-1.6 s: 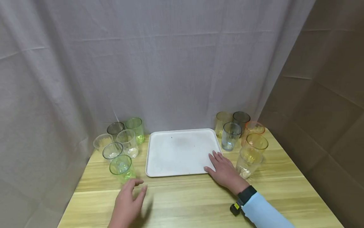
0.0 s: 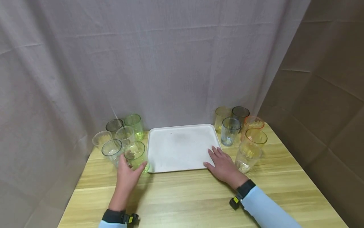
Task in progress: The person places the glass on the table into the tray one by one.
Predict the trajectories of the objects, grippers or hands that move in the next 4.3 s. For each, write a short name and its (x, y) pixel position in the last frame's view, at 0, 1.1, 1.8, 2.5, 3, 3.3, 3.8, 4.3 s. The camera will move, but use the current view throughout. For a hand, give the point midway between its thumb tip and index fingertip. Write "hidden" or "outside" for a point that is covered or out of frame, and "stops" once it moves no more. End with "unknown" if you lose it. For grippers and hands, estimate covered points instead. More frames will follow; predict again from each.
green glass: (137, 157) (154, 125) stops
left hand: (144, 156) (159, 123) (160, 122) (160, 128) (150, 154) (129, 163) (121, 152) (121, 151)

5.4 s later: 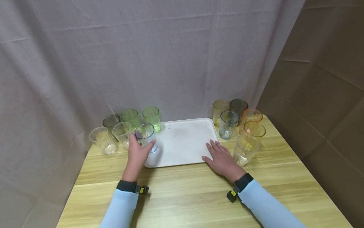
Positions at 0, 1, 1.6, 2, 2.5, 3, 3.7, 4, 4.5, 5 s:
light blue glass: (147, 137) (153, 132) stops
clear glass: (104, 141) (104, 141) (104, 141) (104, 141) (104, 141) (104, 141) (102, 141) (103, 143) (108, 146) (128, 147)
left hand: (153, 135) (158, 129) (158, 131) (151, 138) (121, 149) (104, 142) (109, 139) (109, 142) (116, 146) (136, 145)

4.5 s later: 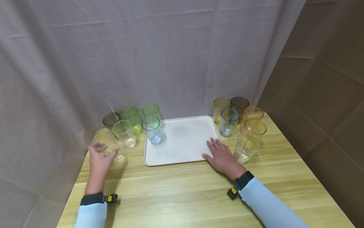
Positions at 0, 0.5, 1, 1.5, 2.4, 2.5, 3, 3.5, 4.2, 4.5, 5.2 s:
clear glass: (108, 144) (129, 146) (149, 145) stops
clear glass: (247, 148) (247, 148) (247, 148) (247, 148) (247, 148) (247, 148) (247, 148) (247, 148) (246, 148) (246, 148) (215, 141)
left hand: (116, 144) (136, 144) (156, 143) (158, 146) (156, 148) (156, 148) (158, 155) stops

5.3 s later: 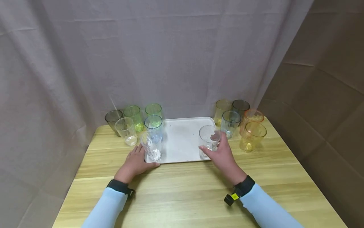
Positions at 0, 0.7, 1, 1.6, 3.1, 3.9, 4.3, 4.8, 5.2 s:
clear glass: (208, 141) (182, 128) (176, 121) (172, 115) stops
right hand: (213, 139) (188, 125) (182, 118) (178, 111) (196, 129) (223, 142) (251, 151) (262, 139) (259, 135)

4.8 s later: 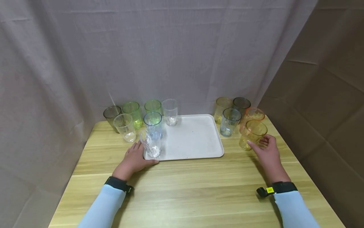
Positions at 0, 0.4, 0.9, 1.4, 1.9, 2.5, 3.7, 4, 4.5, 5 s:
yellow glass: (253, 135) (252, 135) (251, 135) (226, 132) (189, 125) (174, 122) (172, 125) stops
right hand: (262, 138) (259, 133) (258, 132) (232, 130) (195, 124) (180, 119) (179, 124) (193, 132) (211, 140) (243, 137)

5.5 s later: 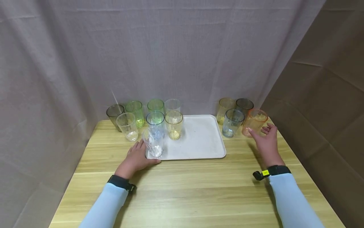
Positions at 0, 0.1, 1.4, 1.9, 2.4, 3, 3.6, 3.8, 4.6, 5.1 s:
pinkish-orange glass: (254, 123) (254, 123) (253, 140) (231, 139) (194, 137) (176, 139) stops
right hand: (264, 126) (264, 122) (260, 134) (237, 134) (200, 133) (181, 134) (179, 137) (181, 138) (242, 125) (240, 119)

